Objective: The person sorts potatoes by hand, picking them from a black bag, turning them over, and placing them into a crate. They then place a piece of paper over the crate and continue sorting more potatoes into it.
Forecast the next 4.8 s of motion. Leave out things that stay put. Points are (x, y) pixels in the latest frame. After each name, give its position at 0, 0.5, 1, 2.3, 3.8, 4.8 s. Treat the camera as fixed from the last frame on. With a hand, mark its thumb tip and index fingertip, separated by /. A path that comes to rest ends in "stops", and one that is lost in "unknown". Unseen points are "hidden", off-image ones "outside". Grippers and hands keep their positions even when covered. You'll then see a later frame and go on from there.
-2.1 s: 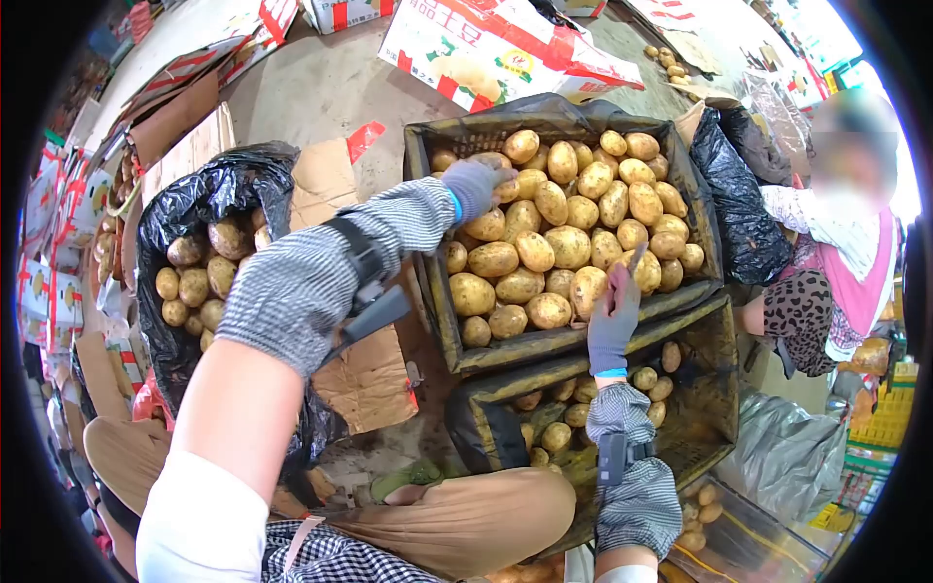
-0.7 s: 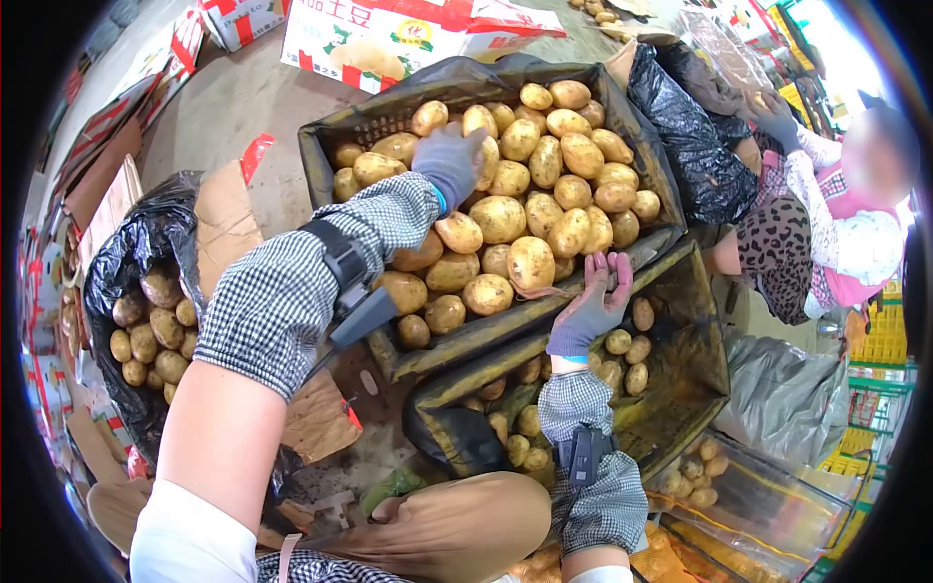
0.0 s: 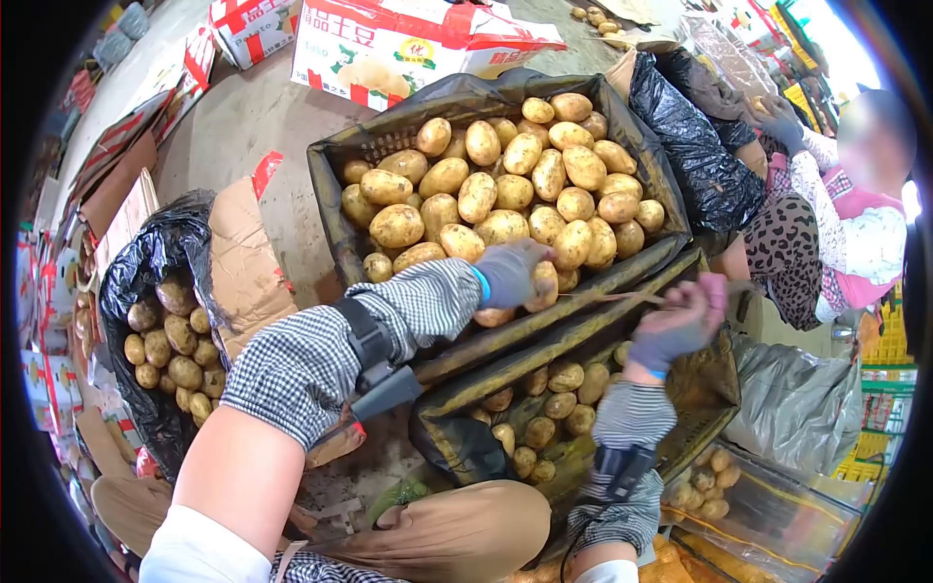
large oval potato: (541, 284) (536, 275) (235, 290) (256, 356) (255, 357) (239, 351)
large oval potato: hidden (563, 245) (563, 245) (563, 245) (563, 245) (590, 238)
small knife with cord: (733, 287) (609, 214) (513, 235) hidden hidden hidden
left hand: (549, 288)/(547, 246) (537, 298)/(528, 250) (202, 307)/(211, 264) (235, 383)/(238, 335) (226, 379)/(235, 330) (197, 356)/(242, 335)
right hand: (699, 288)/(717, 275) (593, 237)/(598, 224) (515, 286)/(508, 249) (496, 256)/(513, 215) (615, 244)/(619, 224) (576, 246)/(598, 235)

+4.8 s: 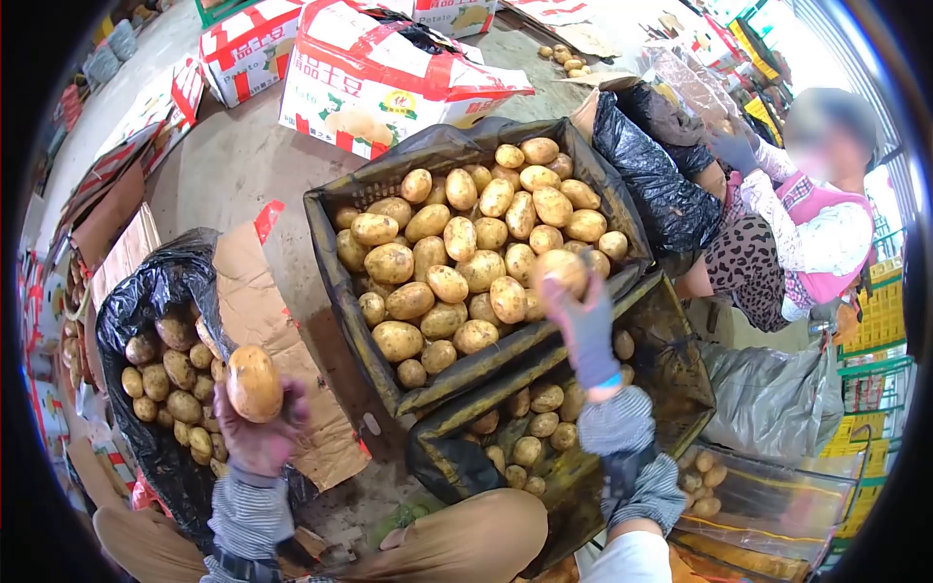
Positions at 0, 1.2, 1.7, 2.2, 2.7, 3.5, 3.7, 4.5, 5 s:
large oval potato: (254, 383) (294, 401) (285, 404) (282, 409) (280, 408) (281, 409) (280, 408) (145, 492) (180, 456)
large oval potato: (560, 274) (357, 408) (347, 412) (343, 416) (341, 417) (342, 417) (340, 417) (185, 499) (230, 473)
small knife with cord: hidden hidden hidden hidden hidden hidden hidden (409, 420) (570, 257)
left hand: (216, 388)/(260, 368) (268, 404)/(314, 385) (254, 408)/(308, 389) (251, 411)/(305, 396) (249, 412)/(308, 394) (249, 410)/(308, 394) (247, 411)/(305, 394) (139, 507)/(155, 468) (171, 465)/(198, 445)
right hand: (549, 281)/(567, 269) (537, 281)/(548, 260) (564, 247)/(579, 243) (539, 231)/(572, 221) (558, 226)/(579, 214) (536, 203)/(552, 188) (533, 201)/(549, 187) (405, 444)/(429, 400) (549, 270)/(552, 251)

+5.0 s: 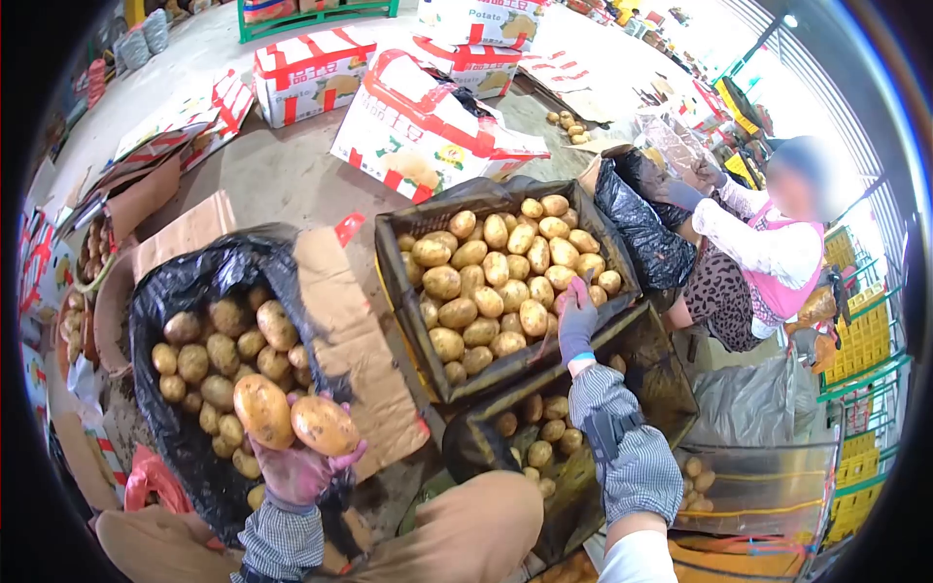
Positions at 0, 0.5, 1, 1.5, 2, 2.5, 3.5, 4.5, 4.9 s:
large oval potato: (262, 411) (271, 393) (273, 395) (271, 399) (282, 384) (265, 397) (385, 344) (241, 407) (562, 394)
large oval potato: (324, 426) (320, 423) (324, 426) (321, 431) (335, 411) (317, 409) (551, 274) (300, 409) hidden
yellow potato: (554, 206) (554, 206) (554, 206) (549, 204) (576, 210) (432, 343) (593, 278) hidden hidden
left hand: (246, 422)/(289, 400) (282, 408)/(296, 391) (286, 405)/(302, 389) (283, 410)/(297, 393) (288, 403)/(310, 382) (242, 403)/(281, 381) (337, 345)/(415, 328) (213, 420)/(263, 379) (566, 400)/(558, 389)
right hand: (570, 289)/(571, 276) (527, 212)/(535, 195) (555, 199)/(561, 193) (543, 213)/(560, 198) (570, 206)/(581, 204) (435, 345)/(428, 330) (622, 273)/(571, 257) (380, 422)/(376, 378) (593, 399)/(561, 385)

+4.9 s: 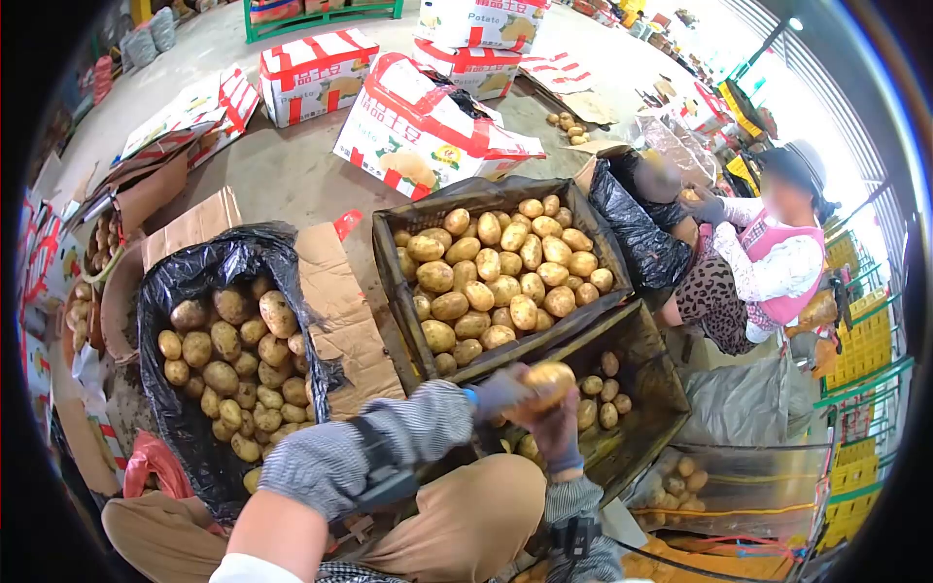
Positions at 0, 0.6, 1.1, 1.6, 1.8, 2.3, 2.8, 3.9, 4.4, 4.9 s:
pale round potato: hidden hidden hidden hidden hidden hidden (587, 431) (597, 345) (596, 345) (576, 275)
left hand: (549, 391)/(544, 380) (368, 371)/(364, 348) (356, 393)/(353, 366) (354, 394)/(361, 369) (355, 392)/(359, 368) (360, 392)/(359, 370) (356, 393)/(362, 373) (350, 392)/(360, 376) stops
right hand: (576, 391)/(546, 377) (505, 410)/(504, 379) (469, 379)/(461, 377) (553, 293)/(558, 281) (635, 327)/(645, 318) (603, 449)/(605, 447) (598, 429)/(585, 422) (611, 348)/(586, 326) (622, 340)/(597, 326) (576, 286)/(586, 268)

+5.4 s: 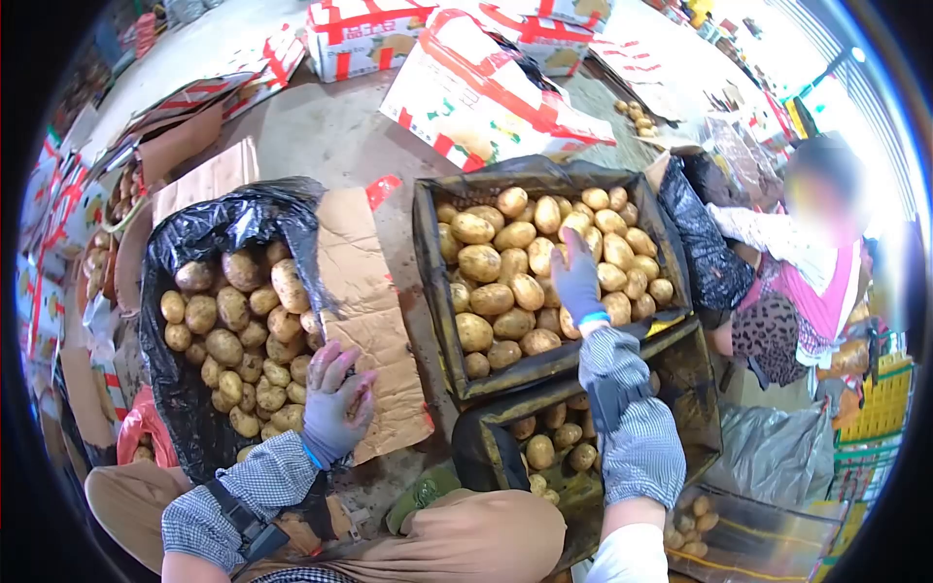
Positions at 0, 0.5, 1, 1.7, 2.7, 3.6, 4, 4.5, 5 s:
left hand: (362, 395)/(369, 377) (366, 395)/(371, 378) (366, 393)/(373, 377) (367, 396)/(371, 378) (297, 409)/(295, 354) outside unknown
right hand: (557, 250)/(564, 229) (522, 209)/(523, 198) (485, 240)/(473, 214) (547, 230)/(552, 219) (502, 398)/(536, 382) unknown

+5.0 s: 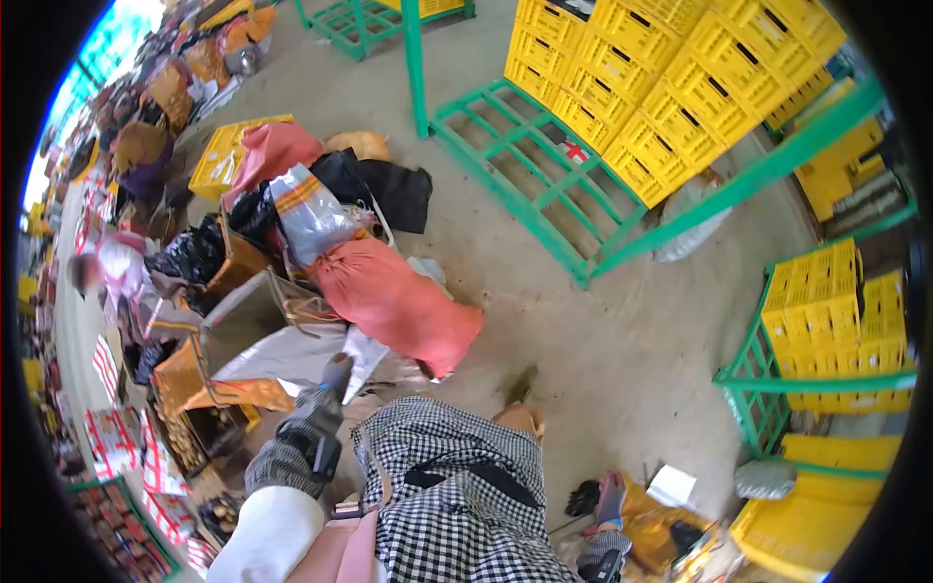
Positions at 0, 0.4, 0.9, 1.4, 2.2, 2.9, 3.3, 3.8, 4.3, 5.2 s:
white sheet of paper: hidden (417, 277) (417, 277) (408, 280) (403, 279) (410, 279) (423, 242) (488, 167) (515, 238) (327, 529)
left hand: (354, 358)/(354, 355) (418, 389)/(412, 389) (452, 266)/(445, 272) (436, 285)/(418, 296) (426, 284)/(424, 290) (424, 285)/(423, 291) (453, 253)/(450, 252) (522, 191)/(518, 187) (508, 282)/(511, 282) (368, 560)/(360, 546)
right hand: (609, 471)/(607, 467) (638, 302)/(635, 295) (506, 204)/(503, 204) (490, 212)/(490, 219) (481, 209)/(482, 218) (486, 201)/(487, 211) (487, 218)/(487, 229) (539, 185)/(536, 180) (572, 212)/(559, 207) (342, 515)/(353, 518)

